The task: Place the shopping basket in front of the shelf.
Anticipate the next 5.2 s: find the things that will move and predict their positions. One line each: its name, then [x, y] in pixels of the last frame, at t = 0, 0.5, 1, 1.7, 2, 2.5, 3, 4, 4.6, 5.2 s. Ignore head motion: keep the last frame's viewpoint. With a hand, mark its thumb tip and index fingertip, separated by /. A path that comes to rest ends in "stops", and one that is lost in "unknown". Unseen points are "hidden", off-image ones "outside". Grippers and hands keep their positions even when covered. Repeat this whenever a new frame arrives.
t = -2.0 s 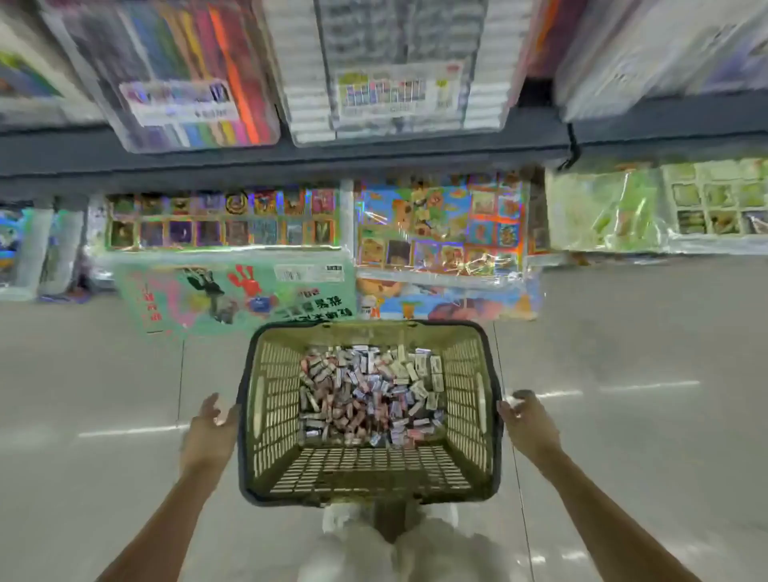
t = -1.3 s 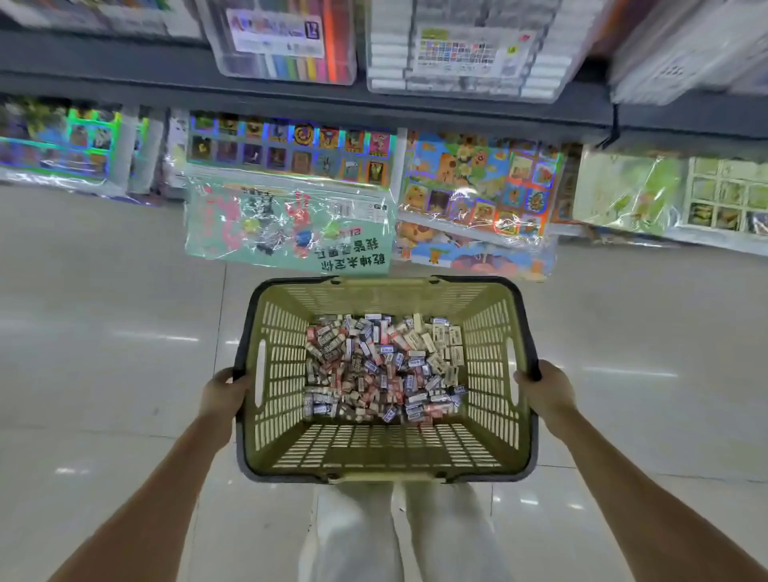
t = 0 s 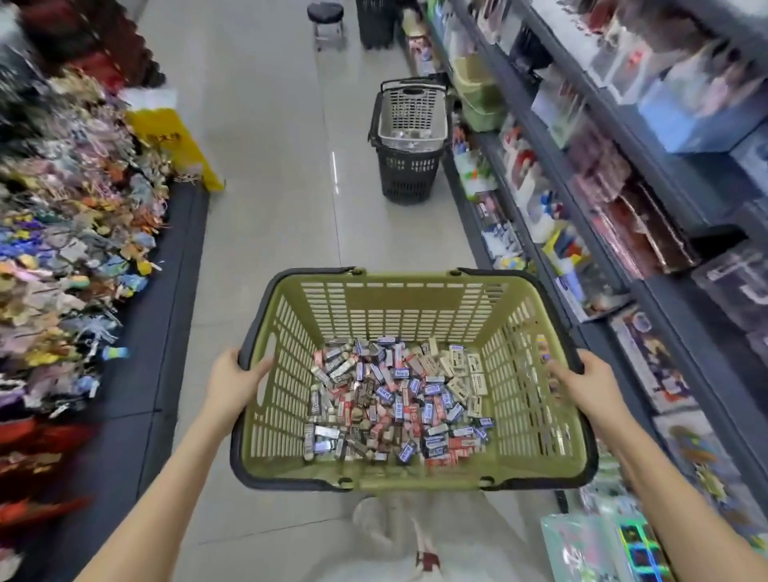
olive green shopping basket: [410, 382] [405, 176] [354, 77] outside outside outside outside outside outside outside
left hand: [272, 354]/[261, 356] [297, 189]/[289, 195] [269, 80]/[267, 83] outside outside outside outside outside outside outside
right hand: [548, 363]/[548, 364] [492, 141]/[492, 137] [424, 56]/[425, 58] outside outside outside outside outside outside outside

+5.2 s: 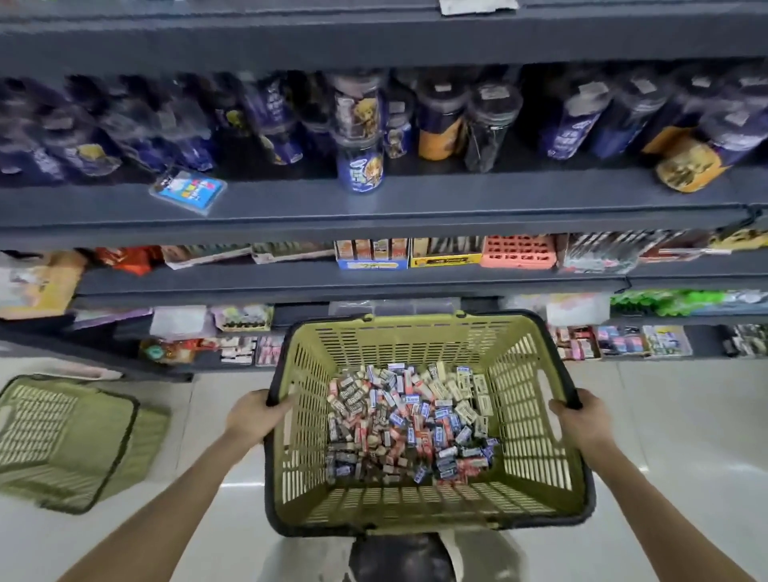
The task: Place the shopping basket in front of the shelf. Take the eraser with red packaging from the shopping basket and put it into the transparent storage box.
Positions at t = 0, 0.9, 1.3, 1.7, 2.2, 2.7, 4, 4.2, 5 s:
olive green shopping basket: [425, 422] [406, 424] [404, 423] stops
left hand: [299, 389]/[288, 409] [322, 399]/[302, 414] [338, 351]/[340, 339] [339, 363]/[335, 343] [344, 365]/[338, 346] [342, 366]/[338, 345] [344, 367]/[339, 345] [343, 368]/[338, 350] [382, 386]/[386, 383]
right hand: [553, 403]/[556, 399] [491, 413]/[502, 415] [475, 354]/[487, 351] [473, 360]/[484, 357] [398, 404]/[402, 393] [403, 417]/[398, 403] [396, 422]/[411, 390] [403, 424]/[414, 393] [407, 383]/[402, 387]

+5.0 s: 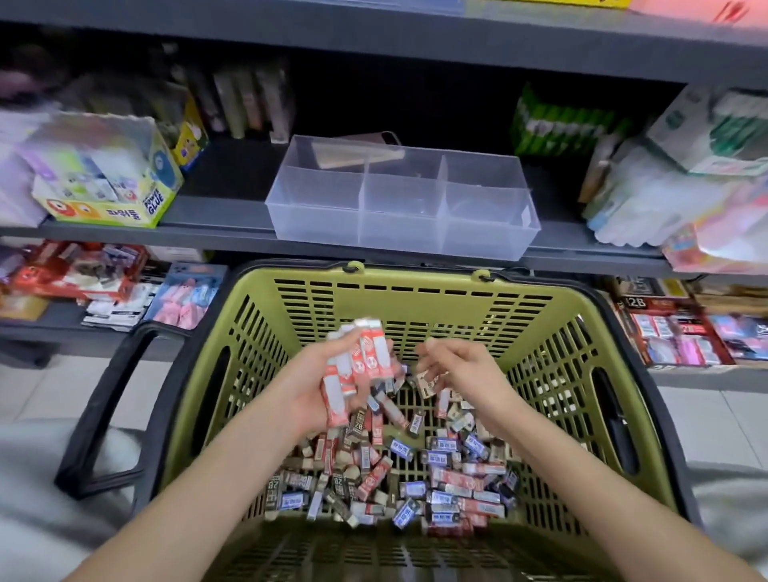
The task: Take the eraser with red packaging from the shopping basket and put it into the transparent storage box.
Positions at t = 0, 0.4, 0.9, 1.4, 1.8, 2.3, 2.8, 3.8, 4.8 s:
transparent divided storage box: [403, 199] [403, 199] [403, 199] [403, 199] [403, 199] [405, 197] [450, 220] [452, 208] [452, 208]
bunch of red-wrapped erasers: [356, 364] [303, 310] [303, 306] [307, 318] [356, 327] [232, 173] [279, 208] [299, 193] [300, 188]
red-wrapped eraser: hidden hidden hidden hidden [404, 297] [421, 180] [464, 214] [423, 196] [424, 208]
red-wrapped eraser: hidden hidden hidden hidden [424, 301] [438, 169] [478, 203] [442, 205] [449, 220]
left hand: [368, 339]/[376, 343] [298, 283]/[327, 273] [291, 268]/[329, 271] [316, 287]/[330, 281] [397, 327]/[386, 299] [259, 164]/[242, 143] [303, 198]/[299, 181] [311, 189]/[314, 158] [313, 186]/[317, 154]
right hand: [422, 348]/[410, 358] [379, 422]/[393, 422] [378, 363]/[394, 375] [361, 368]/[372, 379] [380, 290]/[373, 300] [412, 160]/[415, 188] [448, 193]/[454, 212] [414, 173]/[415, 197] [437, 199]/[448, 208]

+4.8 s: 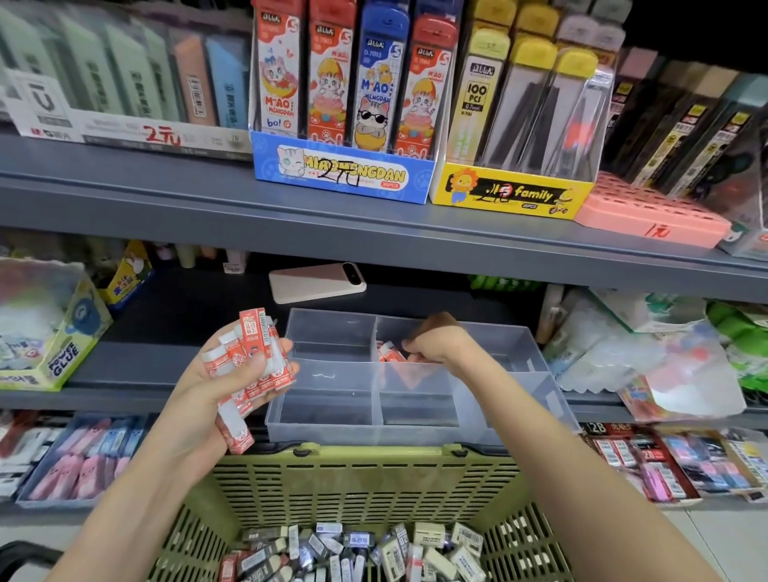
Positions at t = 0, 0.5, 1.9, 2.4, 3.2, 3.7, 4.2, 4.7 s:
bunch of red-wrapped erasers: [248, 366] [251, 369] [225, 371] [225, 373] [240, 374] [290, 356] [290, 366] [304, 387]
red-wrapped eraser: [413, 364] [411, 369] [319, 342] [305, 356] hidden hidden hidden hidden
red-wrapped eraser: hidden hidden hidden hidden [278, 334] [412, 350] [404, 356] hidden
left hand: [265, 363]/[271, 326] [269, 366]/[274, 326] [226, 343]/[244, 327] [225, 345]/[244, 328] [247, 346]/[256, 319] [300, 333]/[305, 308] [303, 341]/[309, 317] [322, 357]/[337, 340]
right hand: [400, 342]/[412, 351] [390, 348]/[420, 348] [310, 335]/[328, 343] [310, 362]/[326, 356] [275, 357]/[285, 355] [417, 349]/[436, 346] [417, 339]/[421, 352] [351, 357]/[357, 362]

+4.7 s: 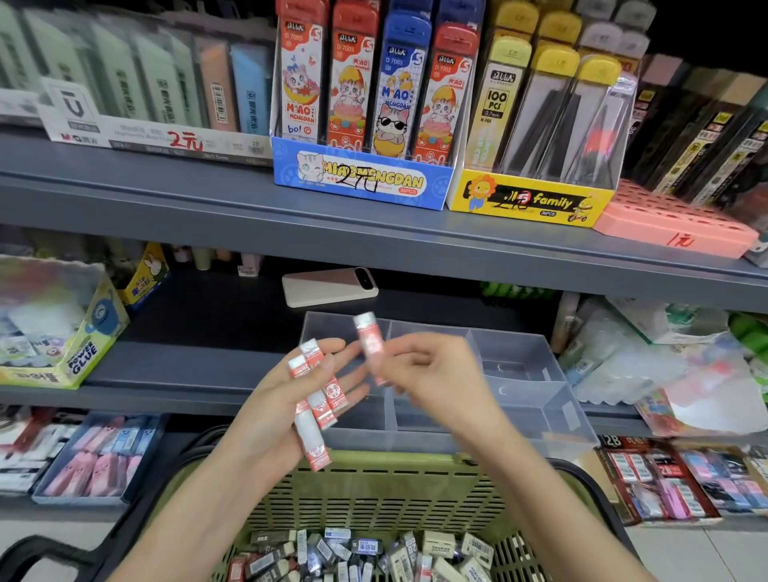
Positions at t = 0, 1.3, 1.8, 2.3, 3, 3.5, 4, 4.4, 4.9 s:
bunch of red-wrapped erasers: [317, 391] [318, 390] [318, 420] [308, 419] [348, 406] hidden hidden hidden hidden
red-wrapped eraser: [372, 346] [426, 365] stops
red-wrapped eraser: hidden hidden [403, 355] [442, 362] [438, 368] stops
red-wrapped eraser: hidden hidden [321, 401] [310, 402] [348, 377] [464, 348] [451, 366] [448, 368] [445, 371]
red-wrapped eraser: [311, 437] [315, 434] [315, 450] [305, 449] [352, 434] [310, 424] [373, 388] [421, 370] [497, 350]
left hand: [336, 362]/[350, 345] [330, 356]/[346, 340] [334, 366]/[351, 334] [321, 365]/[341, 338] [365, 352]/[378, 319] [332, 358]/[335, 352] [380, 378]/[367, 336] [420, 357]/[426, 324] [438, 350]/[454, 349]
right hand: [364, 363]/[370, 368] [415, 338]/[417, 357] [411, 373]/[406, 380] [439, 349]/[461, 349] [350, 405]/[353, 407] [463, 340]/[490, 367] [445, 345]/[476, 353] [457, 355]/[455, 370] [490, 356]/[498, 314]

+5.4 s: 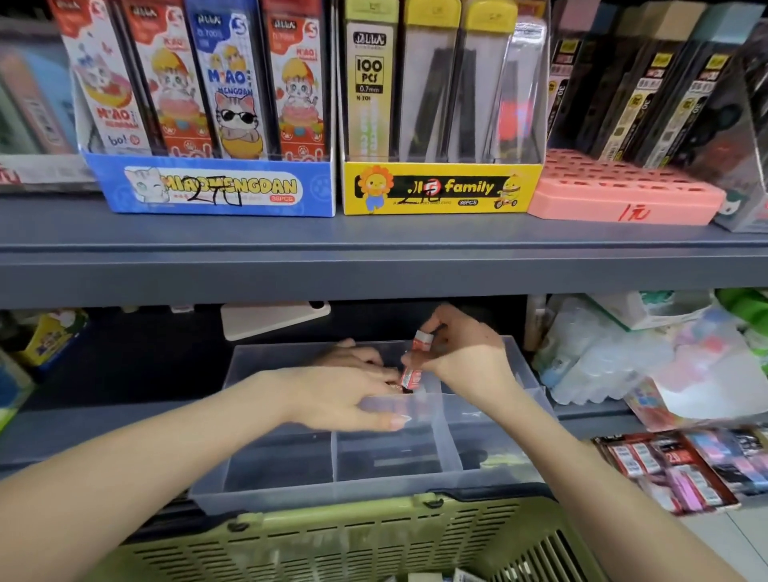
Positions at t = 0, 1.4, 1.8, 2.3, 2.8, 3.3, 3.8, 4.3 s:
transparent divided storage box: [378, 422] [378, 422] [378, 422] [377, 430] [367, 435] stops
red-wrapped eraser: [416, 360] [401, 383] [403, 388] [405, 395] [408, 403] stops
left hand: [403, 418]/[416, 391] [391, 418]/[374, 409] [385, 419]/[402, 398] [353, 437]/[364, 396] outside outside [144, 572]/outside [122, 569]/[161, 576]
right hand: [400, 358]/[424, 340] [388, 360]/[380, 361] [382, 368]/[388, 363] [420, 496]/[417, 495] outside outside outside outside

